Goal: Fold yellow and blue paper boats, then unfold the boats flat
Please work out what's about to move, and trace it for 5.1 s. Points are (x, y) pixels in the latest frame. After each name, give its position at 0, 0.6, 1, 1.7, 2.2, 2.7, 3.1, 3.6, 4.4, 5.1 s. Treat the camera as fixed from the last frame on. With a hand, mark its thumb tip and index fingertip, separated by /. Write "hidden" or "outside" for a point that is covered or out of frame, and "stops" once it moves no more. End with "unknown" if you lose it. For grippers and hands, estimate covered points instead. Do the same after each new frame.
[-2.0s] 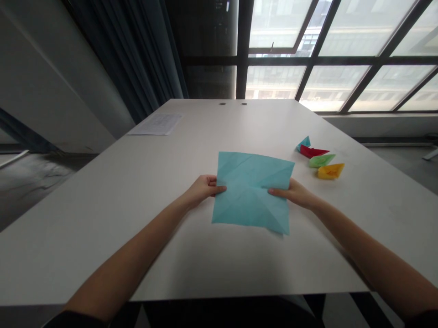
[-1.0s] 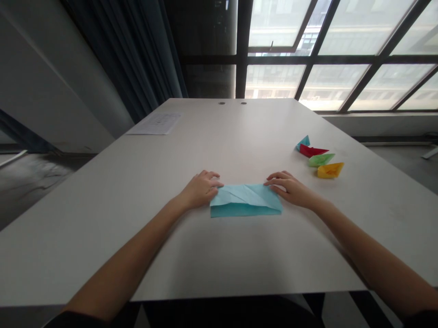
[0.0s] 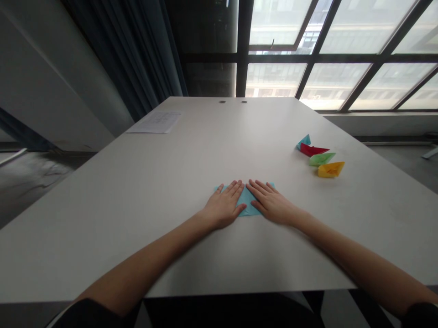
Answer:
light blue square origami paper: (246, 200) (246, 199) (249, 198) (248, 193) (247, 195) (246, 185) (242, 183) (249, 195) (250, 201) (254, 202)
left hand: (245, 204)/(245, 185) (240, 211)/(226, 182) (249, 225)/(244, 185) (243, 204)/(239, 197) (239, 204)/(242, 196) (219, 173)/(217, 161) (214, 175)/(212, 162) (235, 188)/(235, 178) (245, 197)/(246, 188) (246, 204)/(250, 197)
right hand: (252, 202)/(246, 185) (265, 209)/(262, 181) (261, 209)/(258, 181) (266, 191)/(260, 174) (267, 186)/(260, 177) (281, 179)/(273, 167) (276, 181)/(279, 161) (269, 189)/(264, 179) (266, 201)/(268, 199) (267, 202)/(265, 199)

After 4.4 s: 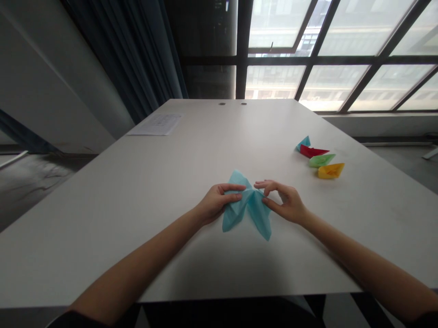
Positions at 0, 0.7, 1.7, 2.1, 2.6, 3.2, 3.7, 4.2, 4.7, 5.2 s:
light blue square origami paper: (249, 201) (253, 202) (257, 204) (256, 193) (253, 190) (251, 189) (251, 204) (251, 195) (245, 192) (244, 193)
left hand: (244, 197)/(245, 188) (245, 204)/(249, 196) (255, 207)/(254, 199) (251, 209)/(254, 201) (247, 201)/(249, 195) (251, 202)/(252, 195) (249, 201)/(256, 196) (250, 202)/(258, 196) (235, 178)/(231, 175) (238, 194)/(236, 187)
right hand: (264, 201)/(266, 199) (265, 202)/(264, 199) (261, 200)/(260, 197) (263, 203)/(262, 200) (262, 199)/(264, 195) (258, 196)/(261, 192) (259, 196)/(261, 183) (260, 192)/(259, 182) (268, 187)/(265, 181) (274, 190)/(268, 185)

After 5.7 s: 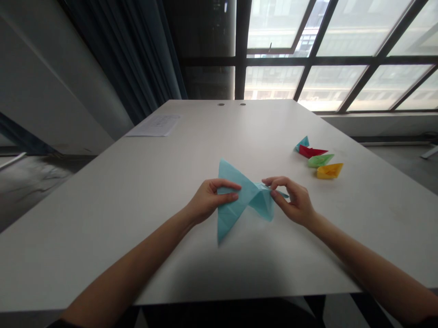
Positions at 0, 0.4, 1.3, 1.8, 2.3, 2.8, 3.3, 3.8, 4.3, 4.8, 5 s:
light blue square origami paper: (244, 195) (241, 196) (248, 193) (254, 196) (254, 194) (253, 193) (250, 189) (248, 208) (250, 203) (251, 207) (252, 210)
left hand: (239, 198)/(239, 189) (237, 192)/(235, 184) (241, 193)/(241, 189) (246, 201)/(251, 198) (247, 208)/(253, 199) (249, 206)/(252, 198) (242, 211)/(248, 210) (245, 193)/(240, 195) (242, 193)/(238, 196) (242, 191)/(235, 198) (242, 193)/(233, 201)
right hand: (272, 193)/(271, 191) (272, 192)/(272, 190) (271, 193)/(267, 190) (264, 203)/(266, 196) (264, 204)/(262, 201) (263, 203)/(260, 200) (266, 209)/(260, 207) (261, 194)/(259, 190) (261, 195)/(262, 189) (261, 194)/(264, 198) (262, 194)/(267, 199)

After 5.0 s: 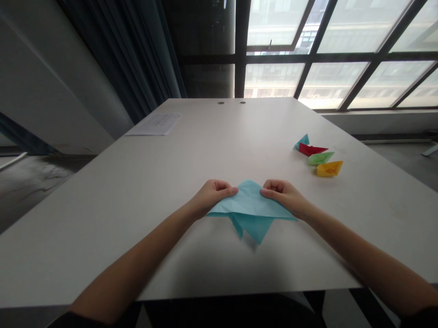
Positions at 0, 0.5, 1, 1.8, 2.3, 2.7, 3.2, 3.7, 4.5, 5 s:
light blue square origami paper: (250, 207) (252, 202) (249, 209) (252, 220) (257, 221) (257, 212) (256, 192) (257, 192) (252, 182) (251, 191)
left hand: (241, 190)/(232, 199) (239, 184)/(240, 197) (243, 200)/(244, 198) (246, 204)/(246, 200) (246, 204)/(246, 202) (245, 204)/(242, 205) (237, 195)/(235, 197) (236, 192)/(245, 186) (238, 194)/(247, 185) (246, 204)/(256, 197)
right hand: (260, 191)/(265, 197) (263, 184)/(265, 197) (261, 189)/(257, 187) (258, 198)/(254, 194) (258, 198)/(253, 194) (260, 194)/(256, 188) (262, 185)/(260, 180) (264, 187)/(259, 182) (255, 206)/(253, 190) (259, 203)/(254, 201)

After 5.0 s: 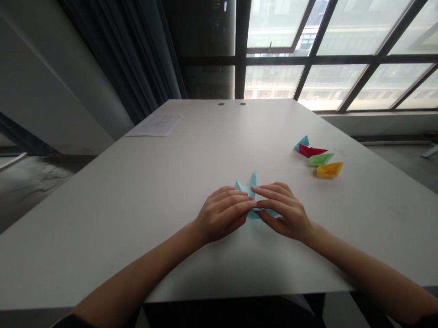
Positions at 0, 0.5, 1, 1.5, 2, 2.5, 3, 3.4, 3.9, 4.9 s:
light blue square origami paper: (252, 199) (252, 202) (253, 211) (254, 208) (251, 212) (251, 211) (252, 195) (249, 200) (247, 195) (244, 197)
left hand: (247, 213)/(257, 206) (249, 218)/(243, 214) (247, 214)/(251, 208) (248, 218)/(252, 206) (246, 214)/(250, 206) (240, 208)/(247, 204) (245, 188)/(246, 189) (239, 186)/(243, 187) (240, 188)/(243, 189) (240, 182)/(237, 180)
right hand: (260, 211)/(255, 209) (262, 210)/(257, 208) (262, 210)/(257, 207) (266, 204)/(258, 202) (266, 205)/(256, 201) (264, 203)/(256, 200) (261, 184)/(260, 183) (252, 201)/(254, 185) (256, 190)/(255, 188) (265, 176)/(250, 184)

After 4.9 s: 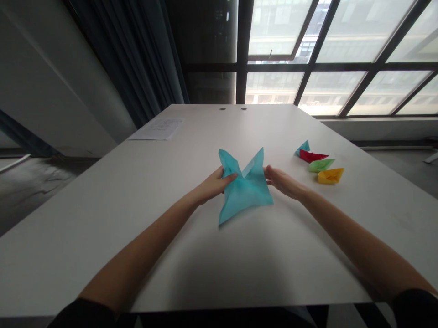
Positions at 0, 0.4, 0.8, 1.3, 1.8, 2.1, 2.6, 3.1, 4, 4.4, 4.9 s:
light blue square origami paper: (244, 188) (245, 185) (244, 177) (245, 186) (247, 191) (249, 193) (251, 191) (250, 184) (252, 196) stops
left hand: (240, 174)/(237, 174) (230, 190)/(234, 179) (227, 175)/(229, 173) (223, 177)/(227, 174) (227, 181)/(231, 176) (233, 182)/(237, 176) (237, 183)/(243, 176) (230, 172)/(222, 181) (245, 180)/(243, 175) (245, 179)/(249, 172) (244, 180)/(253, 173)
right hand: (262, 168)/(250, 177) (260, 177)/(259, 177) (266, 175)/(261, 170) (273, 172)/(263, 173) (260, 180)/(255, 178) (257, 180)/(254, 181) (259, 173)/(257, 172) (261, 173)/(256, 173) (261, 174)/(259, 174) (260, 176)/(254, 178) (258, 179)/(252, 181)

